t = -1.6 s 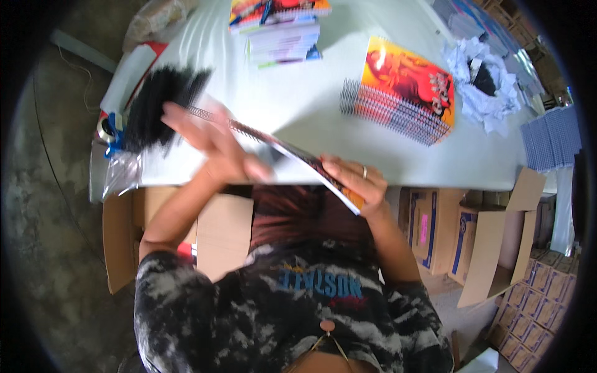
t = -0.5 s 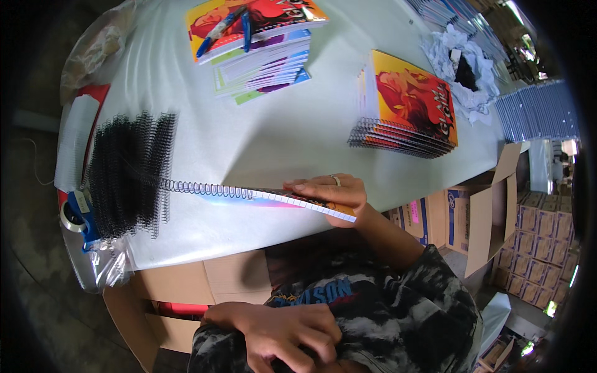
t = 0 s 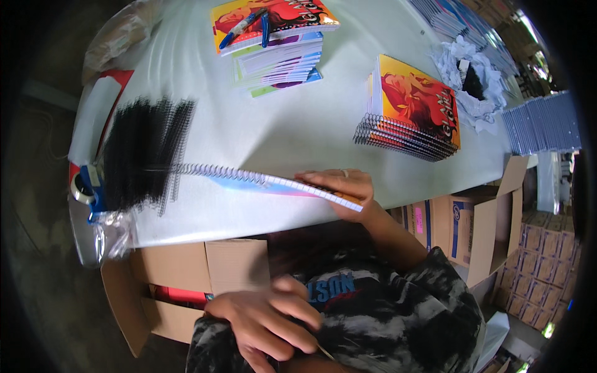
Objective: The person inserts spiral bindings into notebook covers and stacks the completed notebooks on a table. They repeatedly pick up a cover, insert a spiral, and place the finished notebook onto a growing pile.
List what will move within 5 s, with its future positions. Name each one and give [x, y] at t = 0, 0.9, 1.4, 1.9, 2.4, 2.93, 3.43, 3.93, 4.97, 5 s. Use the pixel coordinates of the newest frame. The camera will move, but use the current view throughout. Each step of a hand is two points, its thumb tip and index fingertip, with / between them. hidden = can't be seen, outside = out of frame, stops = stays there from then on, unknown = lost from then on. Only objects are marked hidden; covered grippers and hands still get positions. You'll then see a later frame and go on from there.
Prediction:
red and yellow Glam Girl notebook: [287, 186] [316, 203] [315, 198] [327, 209] [317, 237] [348, 198] [405, 88] [405, 93] [419, 97] [419, 97]
black spiral coil: [205, 171] [255, 181] [273, 174] [253, 182] [326, 185] [371, 173] [413, 61] [415, 65] [424, 72] [424, 72]
red and yellow Glam Girl notebook: [272, 19] [272, 19] [272, 19] [272, 19] [272, 19] [272, 19] [272, 19] [272, 19] [360, 177] [360, 203]
left hand: outside/[303, 356] [337, 235]/[332, 209] [343, 260]/[347, 219] [349, 247]/[346, 204] [292, 229]/[290, 210] [357, 177]/[360, 167] [373, 72]/[361, 63] [371, 81]/[359, 87] [349, 154]/[371, 147] [355, 186]/[370, 179]
right hand: [318, 195]/[306, 176] [351, 216]/[354, 203] [337, 214]/[338, 198] [323, 220]/[321, 200] [347, 237]/[332, 212] [371, 188]/[385, 179] [460, 131]/[447, 114] [450, 131]/[451, 122] [397, 181]/[425, 152] [377, 191]/[393, 164]

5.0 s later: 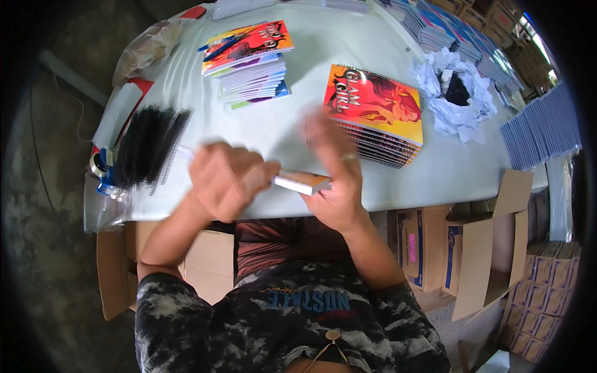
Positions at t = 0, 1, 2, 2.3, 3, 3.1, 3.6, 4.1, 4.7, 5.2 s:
red and yellow Glam Girl notebook: [275, 177] [309, 157] [300, 172] [299, 170] [303, 166] [301, 168] [295, 169] [291, 177] [270, 199] [271, 200]
black spiral coil: hidden [189, 115] [222, 188] [238, 181] [206, 154] [202, 159] [218, 142] [214, 145] [192, 164] [208, 173]
left hand: [259, 155]/[260, 144] [194, 122]/[196, 116] [234, 149]/[240, 138] [240, 185]/[244, 170] [232, 138]/[231, 140] [233, 142]/[231, 139] [238, 141]/[237, 127] [253, 163]/[221, 107] [257, 208]/[221, 160] [273, 242]/[257, 197]
right hand: [299, 173]/[306, 144] [342, 164]/[343, 148] [334, 181]/[334, 164] [334, 179]/[334, 161] [336, 177]/[333, 162] [335, 178]/[331, 163] [329, 183]/[322, 165] [317, 194]/[314, 174] [294, 212]/[289, 196] [289, 212]/[283, 196]

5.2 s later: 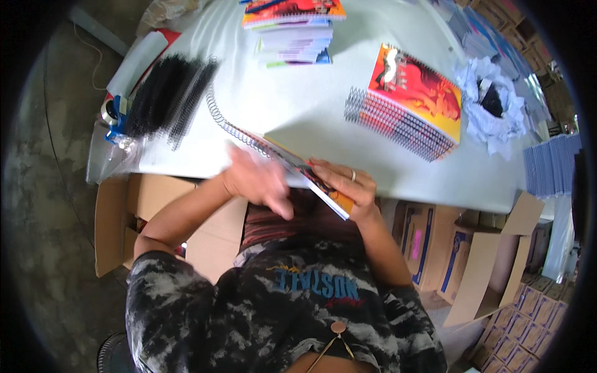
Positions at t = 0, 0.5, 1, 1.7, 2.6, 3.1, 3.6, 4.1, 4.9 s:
red and yellow Glam Girl notebook: [297, 168] [300, 169] [282, 165] [311, 174] [317, 189] [403, 108] [422, 89] stops
black spiral coil: [231, 129] [243, 119] [253, 140] [258, 124] [359, 160] [436, 165] [415, 113] [405, 109] [405, 109]
red and yellow Glam Girl notebook: [294, 11] [294, 11] [294, 11] [294, 11] [294, 11] [294, 11] [294, 11] [303, 3] [309, 171]
left hand: [291, 213]/[284, 161] [301, 211]/[287, 154] [301, 225]/[300, 164] [323, 219]/[323, 165] [317, 146]/[323, 138] [337, 81]/[312, 46] [380, 73]/[369, 71] [323, 19]/[318, 2] [299, 163]/[312, 152]
right hand: [316, 183]/[315, 165] [313, 178]/[312, 159] [303, 180]/[299, 162] [301, 172]/[300, 146] [333, 154]/[336, 145] [466, 139]/[479, 135] [449, 133]/[458, 128] [450, 139]/[470, 139] [322, 171]/[332, 139]

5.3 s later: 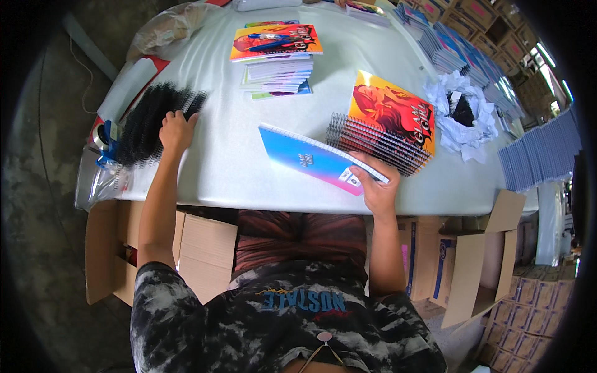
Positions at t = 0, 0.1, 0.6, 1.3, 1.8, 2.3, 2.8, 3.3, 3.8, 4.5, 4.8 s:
red and yellow Glam Girl notebook: [315, 161] [321, 163] [325, 170] [329, 159] [327, 157] [327, 162] [325, 164] [310, 175] [288, 197] [297, 194] [299, 190]
black spiral coil: hidden hidden hidden [186, 107] [254, 124] [244, 116] [247, 123] [238, 122] [228, 162] [235, 148] [253, 150]
left hand: [192, 111]/[182, 113] [191, 111]/[182, 116] [193, 110]/[186, 114] [184, 100]/[180, 101] [270, 117]/[262, 135] [266, 121]/[265, 119] [274, 133]/[277, 115] [280, 208]/[280, 159] [251, 188]/[211, 123] [289, 241]/[283, 187] [296, 236]/[293, 190]
right hand: [352, 168]/[353, 154] [358, 171]/[360, 157] [358, 181]/[358, 166] [360, 171]/[364, 154] [361, 170]/[363, 154] [360, 174]/[360, 159] [356, 178]/[355, 163] [340, 190]/[338, 175] [311, 206]/[309, 190] [311, 206]/[310, 190] [312, 201]/[310, 183]

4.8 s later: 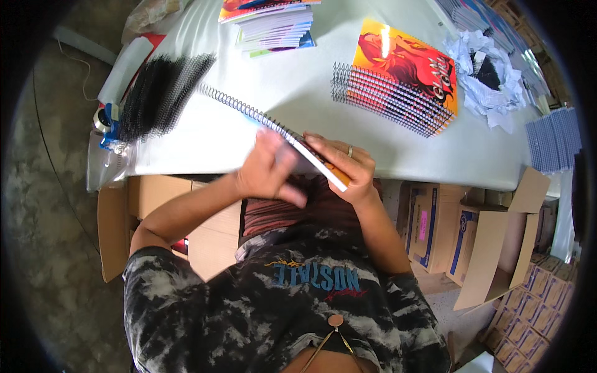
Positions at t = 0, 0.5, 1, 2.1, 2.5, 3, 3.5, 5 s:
red and yellow Glam Girl notebook: [298, 151] [284, 158] [285, 142] [317, 171] [366, 157] [407, 56] stops
black spiral coil: [244, 109] [269, 142] [259, 112] [352, 133] [386, 143] [417, 24] [418, 39] [415, 34]
red and yellow Glam Girl notebook: [266, 7] [266, 7] [266, 7] [266, 7] [266, 7] [266, 7] [266, 7] [326, 115]
left hand: [300, 201]/[289, 152] [298, 197]/[293, 162] [312, 211]/[293, 153] [324, 122]/[333, 115] [362, 123]/[370, 112] [372, 31]/[360, 21] [345, 32]/[337, 28] [198, 81]/[188, 80]
right hand: [313, 163]/[309, 143] [297, 158]/[291, 138] [291, 156]/[293, 121] [334, 133]/[341, 131] [374, 131]/[385, 129] [470, 99]/[466, 86] [450, 111]/[461, 114] [363, 125]/[363, 111]

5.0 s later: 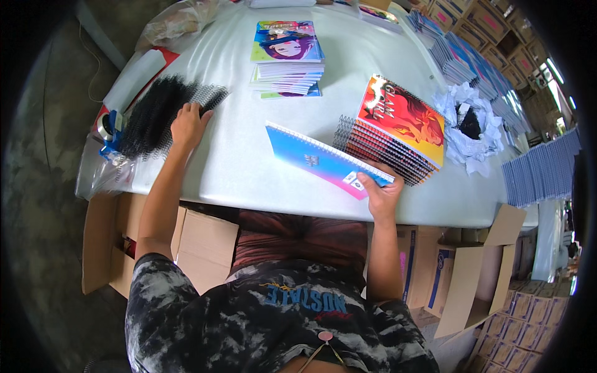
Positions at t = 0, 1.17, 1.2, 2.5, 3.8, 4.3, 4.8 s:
red and yellow Glam Girl notebook: [322, 161] [334, 163] [334, 164] [318, 176] [290, 198] [303, 192] [290, 196]
black spiral coil: hidden [263, 126] [263, 127] [267, 130] [231, 153] [258, 140] [263, 158]
left hand: [207, 111]/[197, 107] [271, 129]/[267, 136] [271, 130]/[267, 136] [280, 140]/[284, 105] [272, 210]/[290, 187] [300, 236]/[305, 184] [302, 195]/[282, 147]
right hand: [360, 175]/[361, 163] [364, 180]/[365, 164] [364, 180]/[365, 164] [348, 197]/[349, 177] [317, 208]/[319, 192] [324, 202]/[324, 184] [314, 203]/[316, 183]

